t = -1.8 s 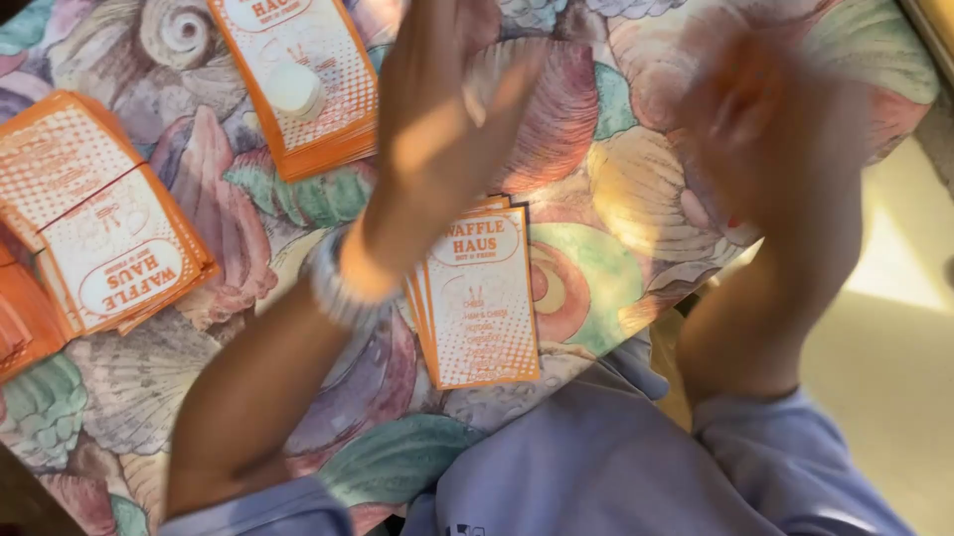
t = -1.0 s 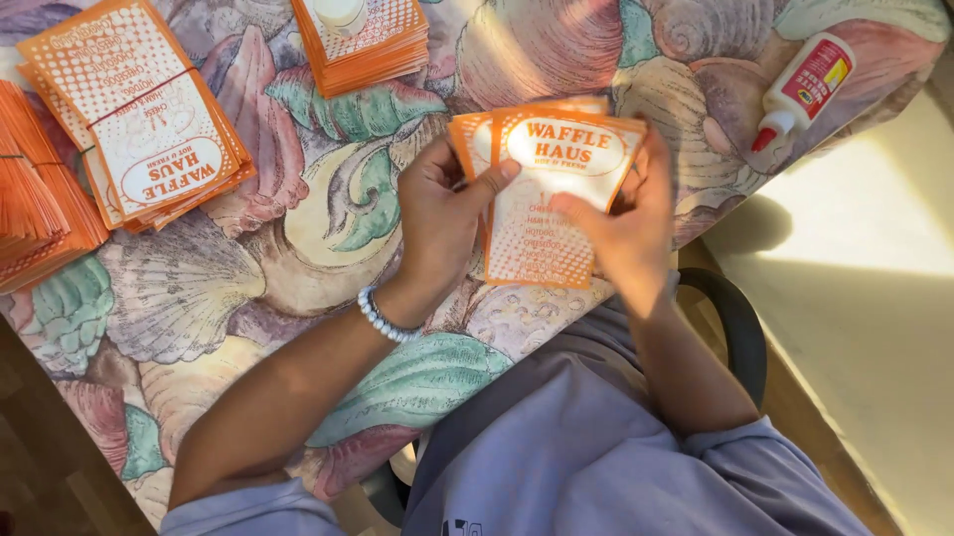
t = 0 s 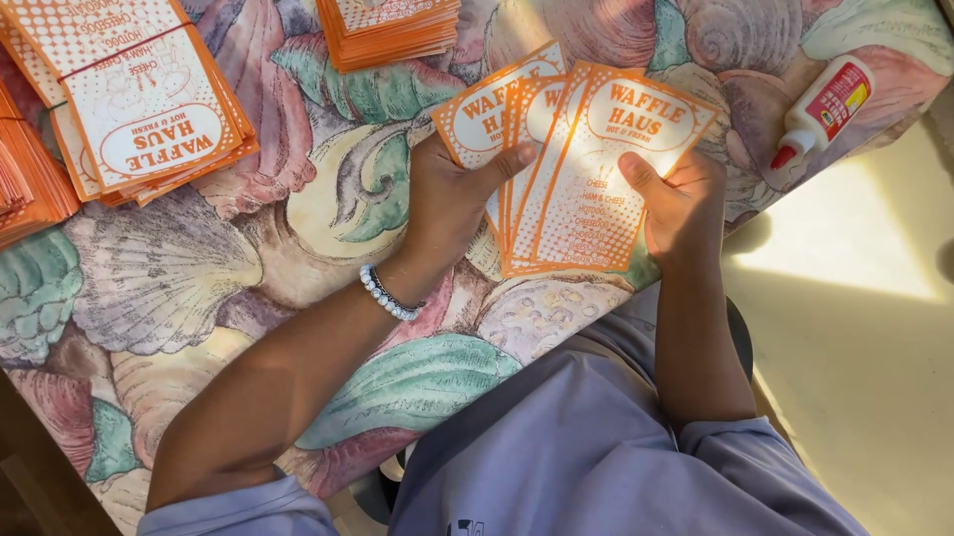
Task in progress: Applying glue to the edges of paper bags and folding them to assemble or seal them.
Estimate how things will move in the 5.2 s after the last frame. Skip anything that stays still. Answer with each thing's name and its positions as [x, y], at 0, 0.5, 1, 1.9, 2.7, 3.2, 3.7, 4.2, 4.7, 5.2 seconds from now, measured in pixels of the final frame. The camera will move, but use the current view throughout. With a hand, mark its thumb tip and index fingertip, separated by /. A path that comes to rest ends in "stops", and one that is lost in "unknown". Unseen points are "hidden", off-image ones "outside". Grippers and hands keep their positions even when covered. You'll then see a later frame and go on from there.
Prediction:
small stack of orange and white paper bags: [574, 167] [581, 161] [604, 165] [583, 172] [597, 186] [588, 215] [704, 96] [644, 124] [627, 62] [620, 46]
left hand: [524, 146]/[513, 125] [501, 118]/[440, 51] [560, 128]/[558, 128] [528, 213]/[487, 137] [579, 243]/[517, 143] [559, 203]/[507, 117] [639, 80]/[628, 63] [598, 102]/[605, 70] [601, 72]/[605, 65] [624, 161]/[626, 100]
right hand: [610, 154]/[620, 130] [661, 145]/[676, 104] [650, 151]/[662, 118] [640, 159]/[652, 140] [630, 161]/[641, 130] [606, 187]/[657, 105] [668, 90]/[697, 44] [623, 90]/[692, 6] [638, 86]/[681, 10] [674, 88]/[686, 27]

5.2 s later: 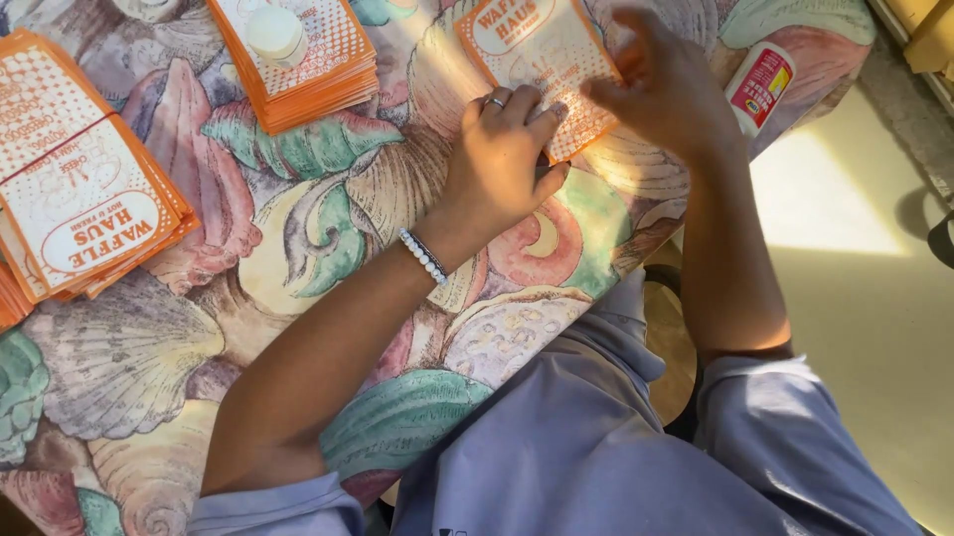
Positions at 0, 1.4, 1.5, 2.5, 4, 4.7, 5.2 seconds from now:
small stack of orange and white paper bags: [540, 63] [513, 32] stops
single Waffle Haus paper bag: hidden [556, 126] [557, 132] [555, 151] [561, 157] stops
white glue bottle with red tip: [759, 86] [759, 86] [759, 86] [729, 264] [656, 246] [638, 254] [644, 250]
left hand: [563, 172]/[555, 114] [501, 168]/[519, 165] [505, 212]/[499, 195] [531, 235]/[567, 207] [521, 252]/[572, 213] [523, 250]/[574, 208] [521, 252]/[578, 207]
right hand: [600, 96]/[602, 34] [629, 183]/[628, 146] [646, 172]/[649, 137] [720, 245]/[760, 241] [616, 242]/[700, 244] [615, 239]/[695, 249] [616, 225]/[651, 230]

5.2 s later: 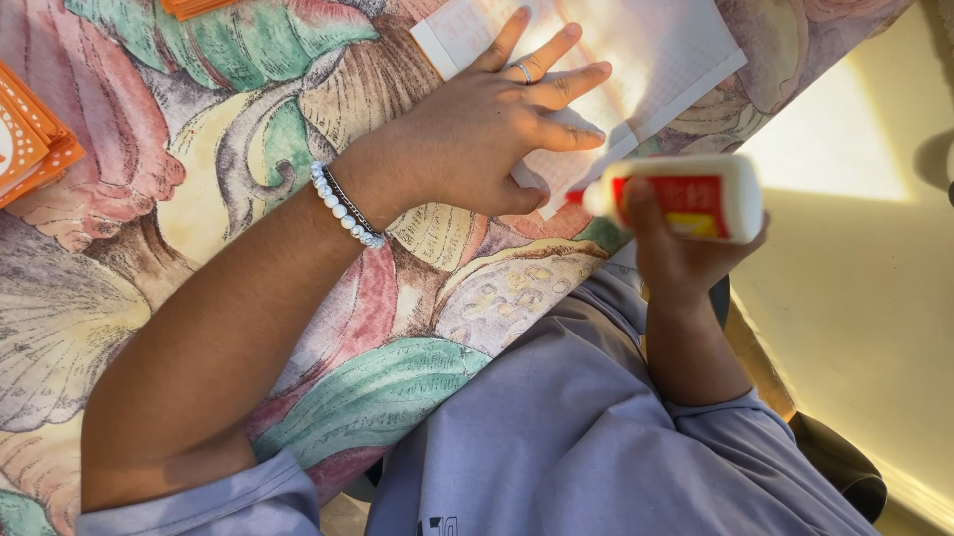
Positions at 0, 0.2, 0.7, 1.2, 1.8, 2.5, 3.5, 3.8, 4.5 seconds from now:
single Waffle Haus paper bag: [584, 74] [583, 74] [584, 76] [580, 75] [552, 97] [546, 120] [526, 115] stops
white glue bottle with red tip: [675, 198] [740, 150] [727, 160] [755, 146] [869, 157] [697, 246] [634, 258] [635, 255] [716, 202]
left hand: [527, 197]/[600, 142] [524, 198]/[598, 142] [526, 196]/[598, 141] [525, 195]/[597, 139] [611, 197]/[617, 126] [560, 224]/[591, 178] [528, 241]/[565, 176] [526, 240]/[568, 176] [524, 240]/[570, 184]
right hand: [645, 166]/[686, 173] [704, 132]/[734, 150] [713, 131]/[734, 141] [729, 123]/[768, 139] [886, 132]/[856, 132] [668, 223]/[696, 211] [589, 238]/[633, 221] [616, 222]/[645, 213] [678, 177]/[704, 190]

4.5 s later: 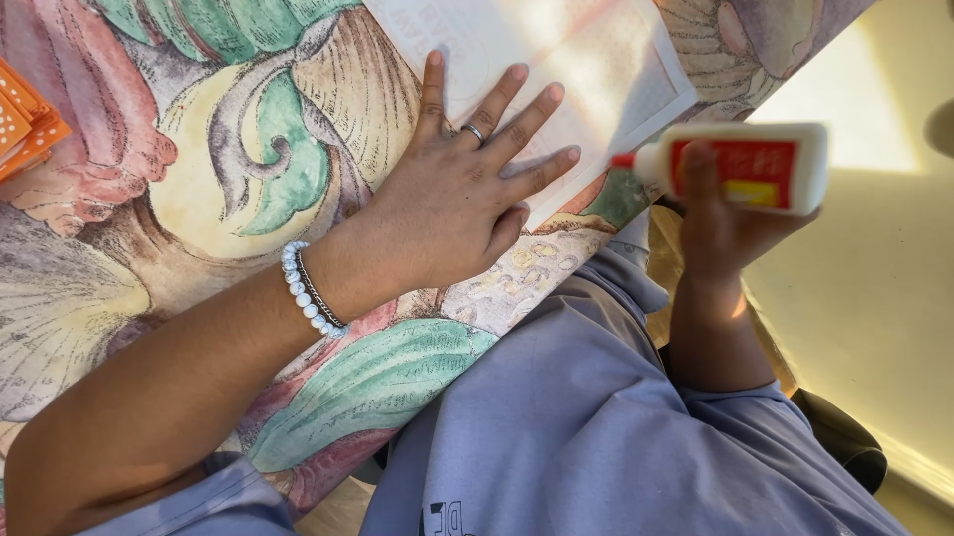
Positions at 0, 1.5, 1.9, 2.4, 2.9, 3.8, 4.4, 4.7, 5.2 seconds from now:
single Waffle Haus paper bag: [534, 83] [528, 79] [527, 73] [539, 59] [568, 37] [546, 72] [575, 22] [595, 24] [671, 48]
white glue bottle with red tip: [732, 167] [791, 122] [829, 90] outside outside stops
left hand: [532, 212]/[579, 153] [533, 213]/[578, 154] [535, 212]/[581, 152] [538, 206]/[583, 149] [535, 79]/outside [469, 81]/[459, 26] outside [507, 23]/[513, 10] [625, 160]/outside
right hand: [690, 145]/[717, 157] [769, 94]/[798, 111] [786, 78]/[813, 102] outside outside outside outside [664, 51]/outside [760, 67]/outside

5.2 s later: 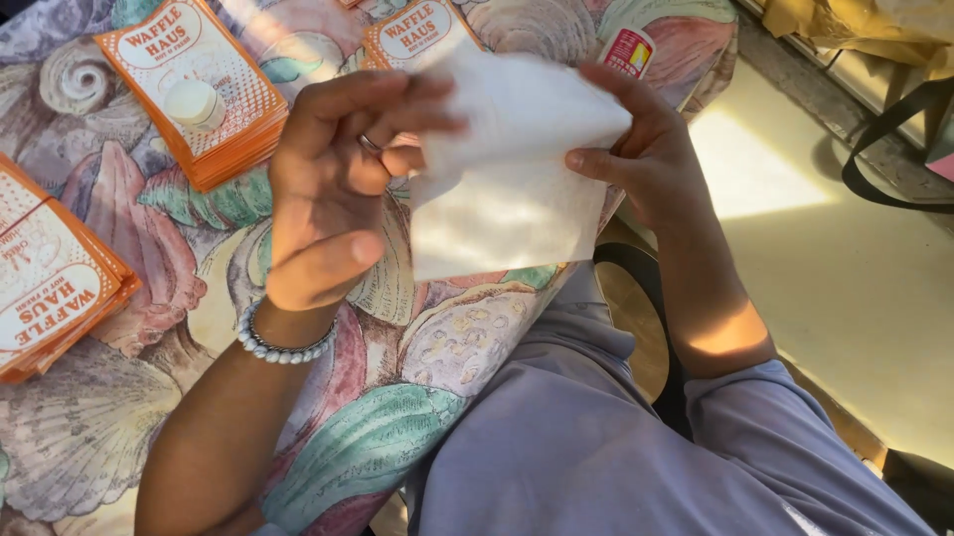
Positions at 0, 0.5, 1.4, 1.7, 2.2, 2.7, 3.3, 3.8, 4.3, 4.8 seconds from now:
single Waffle Haus paper bag: [511, 167] [492, 195] [520, 169] [509, 197] [521, 201] [517, 205] [515, 212] [498, 232] [501, 228] [525, 242]
left hand: [383, 233]/[384, 85] [419, 147]/[438, 164] [466, 168]/[476, 176] [476, 180]/[475, 160] [475, 187]/[471, 171] [470, 184]/[465, 166] [464, 182]/[462, 168] [462, 174]/[459, 165] [467, 179]/[466, 171] [493, 204]/[480, 168]
right hand: [570, 166]/[594, 66] [551, 197]/[558, 168] [627, 154]/[605, 37] [535, 169]/[598, 57] [558, 178]/[657, 70] [579, 164]/[684, 70] [579, 165]/[687, 71] [509, 190]/[536, 106] [506, 174]/[519, 176] [543, 185]/[565, 119]

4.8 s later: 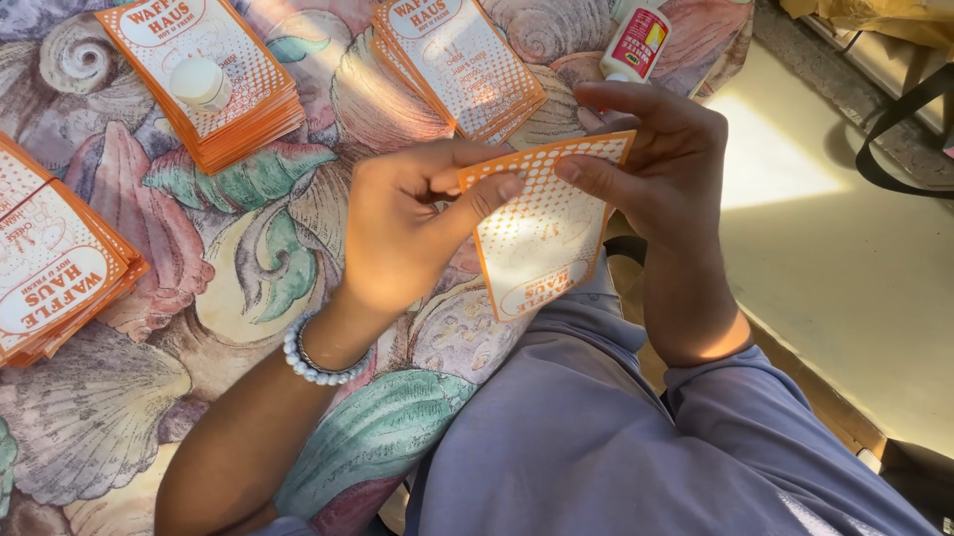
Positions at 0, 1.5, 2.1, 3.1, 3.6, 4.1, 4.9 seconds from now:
single Waffle Haus paper bag: [544, 220] [539, 159] [538, 162] [521, 230] [515, 236] stops
left hand: [514, 178]/[500, 142] [434, 127]/[429, 113] [436, 129]/[436, 124] [491, 334]/[478, 244] [478, 341]/[467, 250] [468, 336]/[456, 254] [466, 342]/[458, 264]
right hand: [562, 162]/[587, 93] [654, 114]/[768, 24] [659, 118]/[694, 83] [546, 173]/[533, 165] [544, 178]/[528, 177] [532, 230]/[490, 211] [551, 220]/[506, 205]

